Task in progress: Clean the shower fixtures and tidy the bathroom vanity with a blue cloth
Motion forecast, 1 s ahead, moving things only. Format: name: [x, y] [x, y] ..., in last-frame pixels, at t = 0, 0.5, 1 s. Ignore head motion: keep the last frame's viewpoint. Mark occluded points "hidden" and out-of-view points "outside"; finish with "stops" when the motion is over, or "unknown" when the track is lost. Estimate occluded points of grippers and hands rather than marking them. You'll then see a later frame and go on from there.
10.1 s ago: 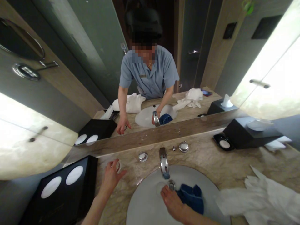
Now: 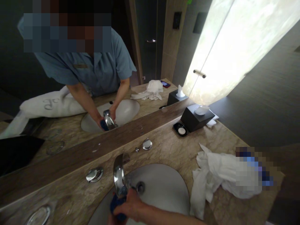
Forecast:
blue cloth: [119, 205] [136, 201] [137, 202]

